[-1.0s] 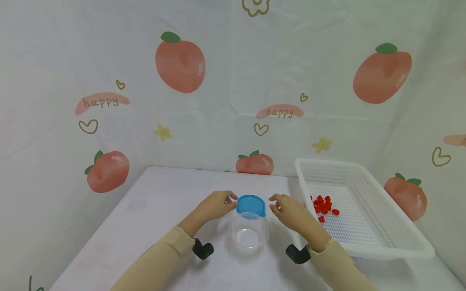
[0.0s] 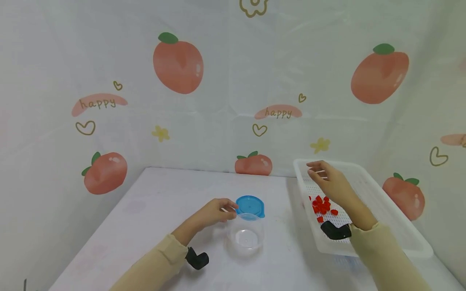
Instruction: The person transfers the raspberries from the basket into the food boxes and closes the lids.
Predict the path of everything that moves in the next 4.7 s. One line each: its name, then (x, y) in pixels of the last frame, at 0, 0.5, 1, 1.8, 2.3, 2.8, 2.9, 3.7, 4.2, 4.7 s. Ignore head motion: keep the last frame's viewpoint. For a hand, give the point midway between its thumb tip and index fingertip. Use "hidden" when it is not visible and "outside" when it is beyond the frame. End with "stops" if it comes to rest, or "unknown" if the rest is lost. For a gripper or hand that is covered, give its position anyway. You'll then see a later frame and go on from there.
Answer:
left hand: (235, 214) (236, 217) (236, 221) stops
right hand: (307, 170) (319, 173) (316, 182) (314, 195) (316, 201) (317, 205) (317, 206) (316, 214) stops

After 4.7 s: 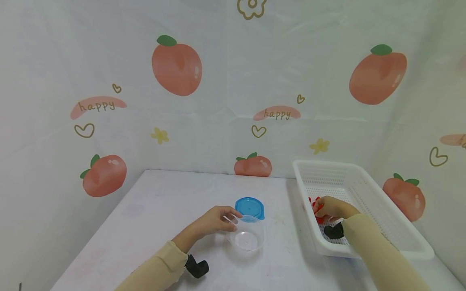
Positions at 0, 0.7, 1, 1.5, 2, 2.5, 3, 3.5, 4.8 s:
red raspberry: hidden (316, 209) (315, 205) (319, 194) (322, 172) (312, 166) (293, 169) (273, 187) (239, 237)
right hand: (316, 217) (317, 216) (316, 212) (319, 197) (322, 174) (314, 168) (295, 173) (274, 190) (257, 220)

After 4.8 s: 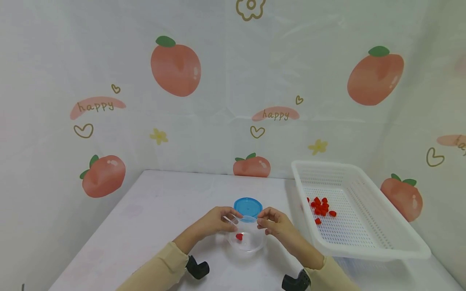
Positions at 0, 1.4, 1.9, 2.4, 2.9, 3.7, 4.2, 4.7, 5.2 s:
right hand: (256, 220) (255, 220) (261, 215) (286, 187) (318, 170) (324, 188) (318, 202) (317, 217) (319, 221)

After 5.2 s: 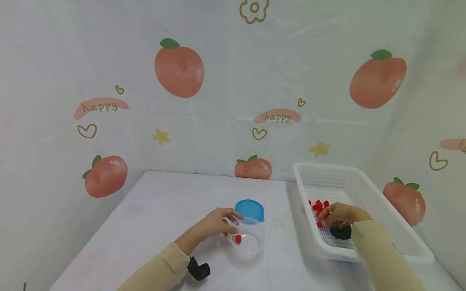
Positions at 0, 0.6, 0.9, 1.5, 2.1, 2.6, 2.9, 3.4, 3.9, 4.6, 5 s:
red raspberry: (320, 224) (320, 224) (320, 224) (319, 220) (316, 205) (317, 192) (317, 185) (309, 179) (296, 179) (277, 192) (268, 202)
right hand: (321, 224) (320, 227) (320, 227) (319, 224) (317, 210) (317, 196) (316, 189) (310, 182) (295, 183) (275, 196) (267, 207)

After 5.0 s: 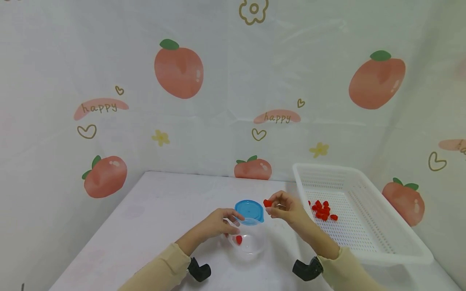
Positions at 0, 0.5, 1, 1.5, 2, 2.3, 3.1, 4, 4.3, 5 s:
red raspberry: (268, 203) (259, 217) (257, 223) (256, 226) (255, 244) stops
right hand: (266, 207) (257, 221) (255, 227) (255, 230) (255, 231) (255, 231) (254, 229) (266, 205) (278, 194) (310, 174)

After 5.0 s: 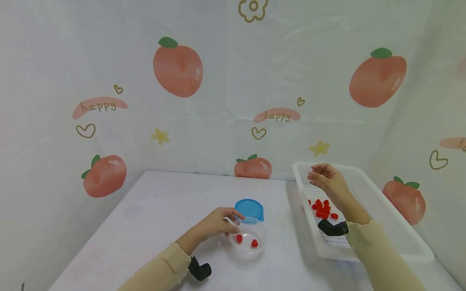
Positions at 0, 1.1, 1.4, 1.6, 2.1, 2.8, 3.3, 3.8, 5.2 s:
red raspberry: (334, 216) (334, 216) (334, 216) (334, 216) (334, 216) (334, 216) (333, 220) (333, 214) (320, 183)
right hand: (310, 172) (326, 188) (330, 194) (332, 199) (332, 209) (332, 218) (331, 222) (332, 217) (318, 186)

